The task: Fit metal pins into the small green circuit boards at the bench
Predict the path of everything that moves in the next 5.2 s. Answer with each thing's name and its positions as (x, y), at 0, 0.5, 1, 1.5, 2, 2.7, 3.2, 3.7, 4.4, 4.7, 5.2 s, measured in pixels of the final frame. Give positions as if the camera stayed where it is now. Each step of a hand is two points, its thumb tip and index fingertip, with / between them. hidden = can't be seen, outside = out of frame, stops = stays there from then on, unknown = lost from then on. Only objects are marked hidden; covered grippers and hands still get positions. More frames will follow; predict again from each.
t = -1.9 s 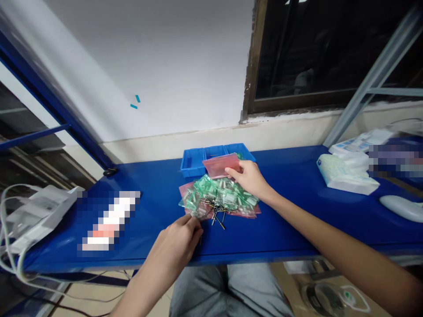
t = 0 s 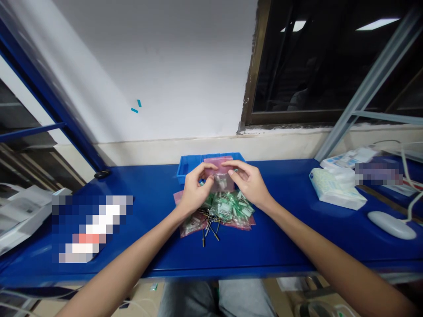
pink plastic bag of parts: (219, 174) (222, 184) (222, 170) (219, 172) (223, 182) (198, 156) (192, 168) stops
left hand: (213, 177)/(218, 170) (216, 178)/(221, 180) (204, 179)/(218, 166) (216, 173)/(215, 165) (212, 186)/(220, 180) (189, 158)/(189, 149) (183, 165)/(186, 162) (200, 167)/(197, 172) (201, 224)/(208, 218) (206, 239)/(205, 234) (189, 224)/(189, 229)
right hand: (228, 172)/(220, 166) (225, 173)/(226, 164) (232, 166)/(231, 164) (228, 170)/(229, 172) (230, 170)/(227, 162) (205, 156)/(202, 147) (198, 162)/(196, 160) (221, 180)/(215, 180) (216, 236)/(213, 228) (215, 236)/(213, 225) (211, 221)/(208, 214)

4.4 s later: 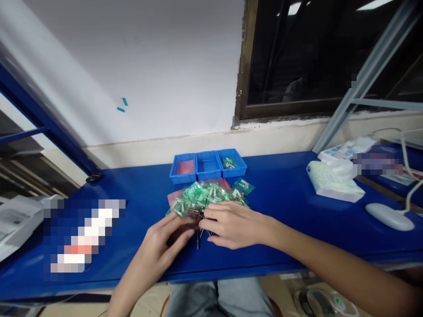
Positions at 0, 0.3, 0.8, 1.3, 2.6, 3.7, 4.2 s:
left hand: (194, 226)/(202, 219) (201, 240)/(200, 235) (181, 227)/(183, 231) (215, 179)/(217, 176) (214, 184)/(219, 180) stops
right hand: (210, 236)/(208, 228) (210, 237)/(208, 225) (205, 222)/(202, 215) (224, 181)/(223, 187) (219, 184)/(219, 190) (217, 182)/(220, 189) (219, 181)/(219, 183)

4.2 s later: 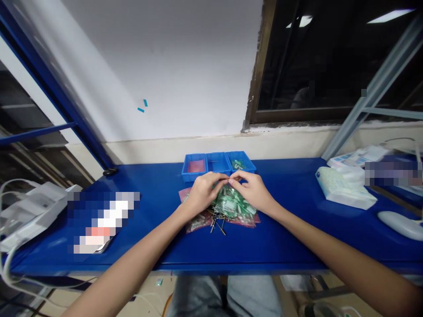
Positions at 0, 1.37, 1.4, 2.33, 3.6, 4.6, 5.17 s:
small metal pin: (229, 179) (219, 168) (219, 166) hidden hidden hidden hidden
left hand: (227, 181)/(230, 179) (214, 171)/(216, 169) (212, 170)/(215, 167) (186, 199)/(191, 190) unknown
right hand: (230, 179)/(229, 182) (227, 167)/(224, 169) (226, 165)/(224, 167) (259, 204)/(252, 200) (267, 206)/(263, 203) stops

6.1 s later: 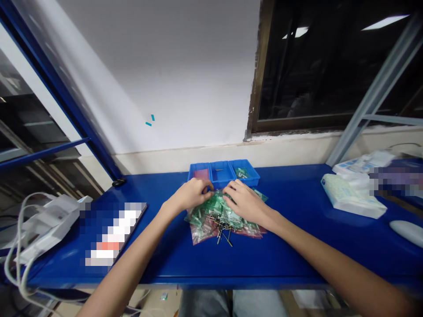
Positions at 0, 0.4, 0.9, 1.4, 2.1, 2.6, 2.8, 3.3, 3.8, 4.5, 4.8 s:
small green packet of parts: hidden hidden hidden (219, 188) (224, 181) (222, 180) (222, 183) (224, 183) (222, 183) (230, 172) (241, 164)
left hand: (212, 193)/(213, 192) (219, 192)/(218, 192) (216, 187)/(217, 187) (216, 185)/(216, 181) (220, 188)/(223, 181) (217, 188)/(224, 182) (217, 188)/(223, 180) (221, 186)/(219, 182) (221, 185)/(215, 198) (226, 171)/(225, 165) (238, 155)/(243, 152)
right hand: (224, 197)/(224, 198) (231, 192)/(228, 192) (227, 186)/(224, 185) (226, 190)/(224, 185) (227, 181)/(230, 180) (226, 183)/(228, 185) (226, 183)/(228, 187) (228, 183)/(226, 174) (226, 182)/(233, 189) (233, 174)/(234, 166) (244, 160)/(247, 163)

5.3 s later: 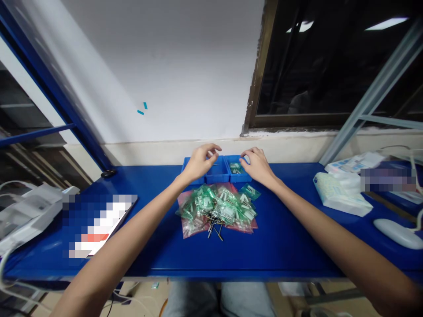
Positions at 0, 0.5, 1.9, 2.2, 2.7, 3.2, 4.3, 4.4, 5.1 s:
small green packet of parts: hidden (207, 195) (207, 195) (206, 191) (203, 182) (213, 186) (217, 179) stops
left hand: (217, 155)/(222, 152) (204, 182)/(207, 176) (205, 185)/(206, 186) (204, 181)/(204, 182) (199, 173)/(199, 174) (208, 178)/(208, 178) (212, 187)/(218, 174) (212, 186)/(213, 169) (209, 184)/(214, 172)
right hand: (242, 159)/(240, 157) (216, 189)/(214, 192) (218, 193)/(216, 197) (217, 194)/(216, 198) (216, 195)/(210, 188) (226, 189)/(212, 182) (220, 186)/(216, 187) (222, 184)/(219, 187) (226, 179)/(223, 177)

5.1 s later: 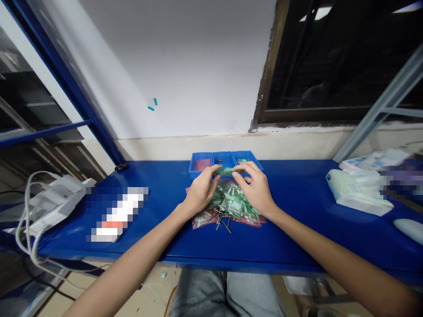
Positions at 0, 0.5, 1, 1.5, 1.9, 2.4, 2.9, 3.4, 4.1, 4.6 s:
small green packet of parts: (227, 171) (227, 178) (225, 172) (245, 157) (243, 162) stops
small green packet of parts: hidden hidden hidden hidden hidden (221, 187) (221, 187) (220, 183) (223, 180) (233, 172)
left hand: (218, 178)/(222, 166) (221, 185)/(228, 171) (223, 176)/(221, 165) (238, 154)/(245, 153) (217, 165)/(224, 164) (217, 185)/(219, 181) (217, 186)/(220, 179) (217, 180)/(222, 173) (220, 173)/(221, 172) (229, 181)/(226, 164)
right hand: (235, 173)/(231, 171) (232, 173)/(233, 179) (231, 173)/(231, 168) (253, 158)/(248, 156) (247, 165)/(242, 165) (228, 189)/(226, 187) (228, 191)/(224, 187) (228, 190)/(224, 187) (232, 186)/(221, 171) (237, 174)/(237, 182)

